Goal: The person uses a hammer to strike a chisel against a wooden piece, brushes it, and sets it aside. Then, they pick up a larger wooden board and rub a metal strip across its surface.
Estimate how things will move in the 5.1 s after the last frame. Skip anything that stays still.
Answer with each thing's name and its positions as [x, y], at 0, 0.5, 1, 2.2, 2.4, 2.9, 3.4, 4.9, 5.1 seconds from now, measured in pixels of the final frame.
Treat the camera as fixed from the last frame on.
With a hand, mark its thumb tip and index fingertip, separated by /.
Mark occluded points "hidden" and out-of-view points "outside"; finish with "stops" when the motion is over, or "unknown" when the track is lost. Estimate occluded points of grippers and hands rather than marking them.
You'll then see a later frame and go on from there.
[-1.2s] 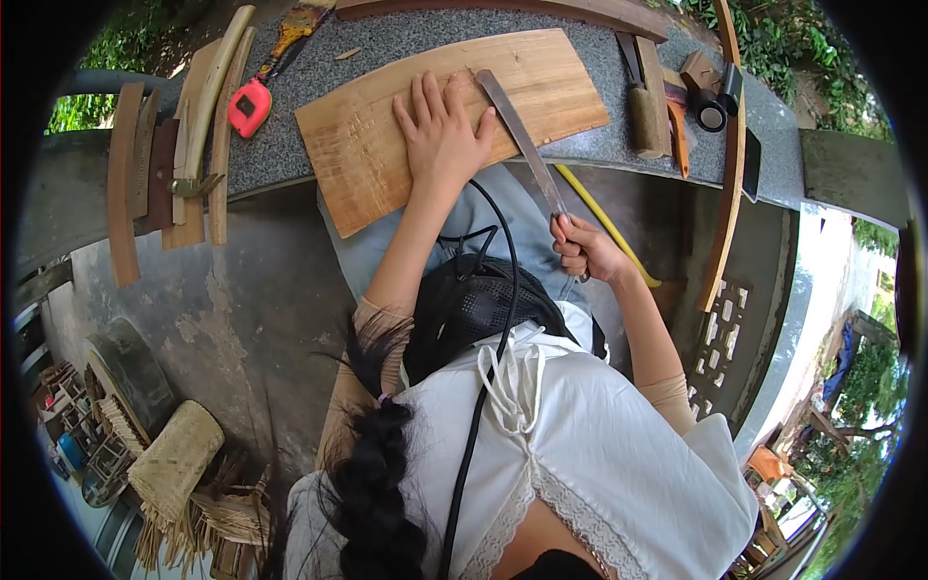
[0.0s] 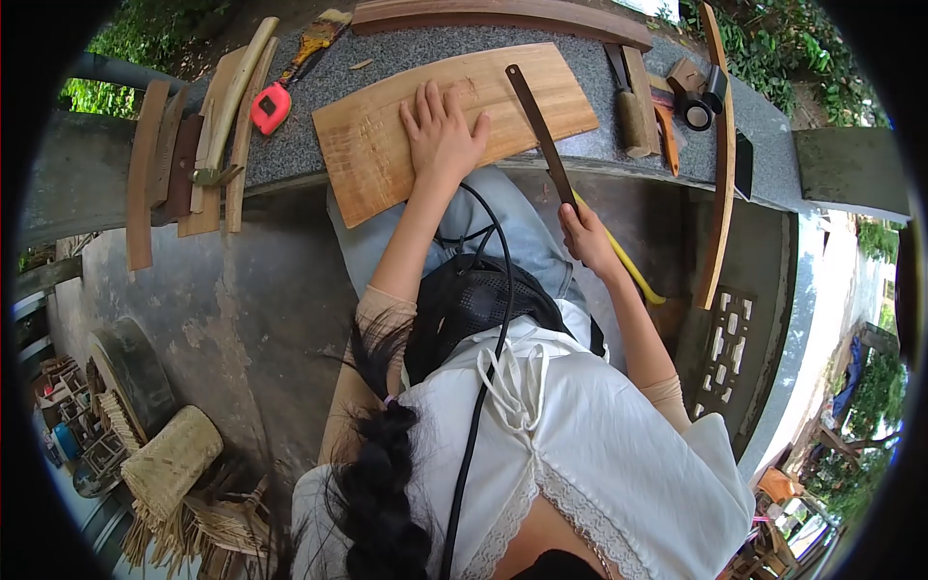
dark flat metal strip: [547, 142] [542, 134] [542, 135] [543, 134] [552, 162] [554, 166] [549, 153] [574, 173] [573, 172]
right hand: [562, 205]/[563, 225] [558, 199]/[560, 220] [559, 201]/[562, 221] [557, 190]/[561, 213] [564, 213]/[567, 235] [567, 216]/[571, 238] [564, 206]/[568, 228] [583, 237]/[581, 258] [582, 237]/[580, 257]

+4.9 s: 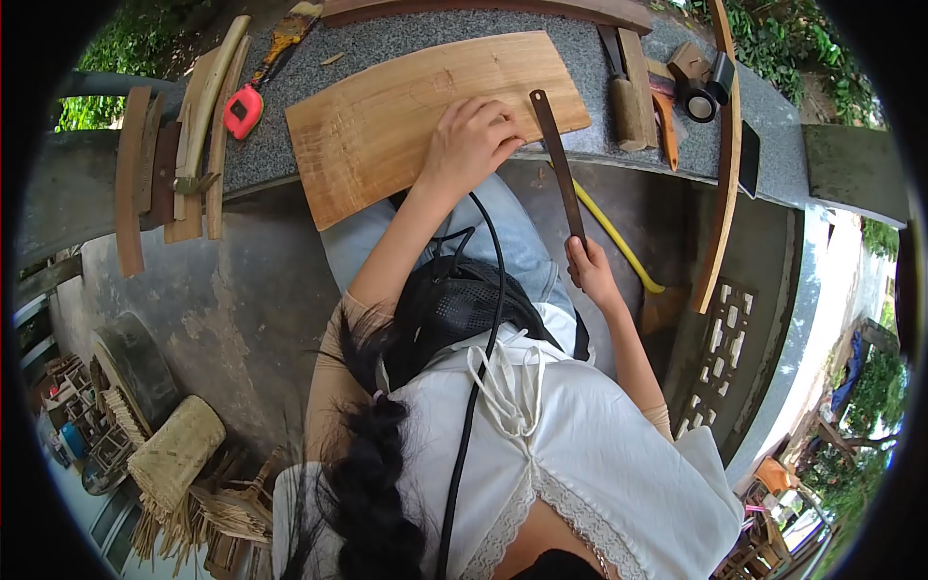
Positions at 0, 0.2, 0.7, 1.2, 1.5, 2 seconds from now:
dark flat metal strip: [561, 167] [560, 166] [564, 144] [412, 73] [348, 61] [349, 46]
wide light wooden board: [434, 119] [435, 119] [427, 107] [413, 106] [405, 105] [378, 127]
left hand: [519, 143]/[514, 133] [520, 139]/[513, 129] [268, 194]/[266, 195] [316, 211]/[334, 213] [315, 203]/[341, 210] [262, 226]/[271, 228]
right hand: [570, 236]/[569, 257] [569, 235]/[567, 256] [579, 218]/[580, 239] [459, 94]/[479, 92] [405, 56]/[423, 40] [413, 30]/[419, 14]

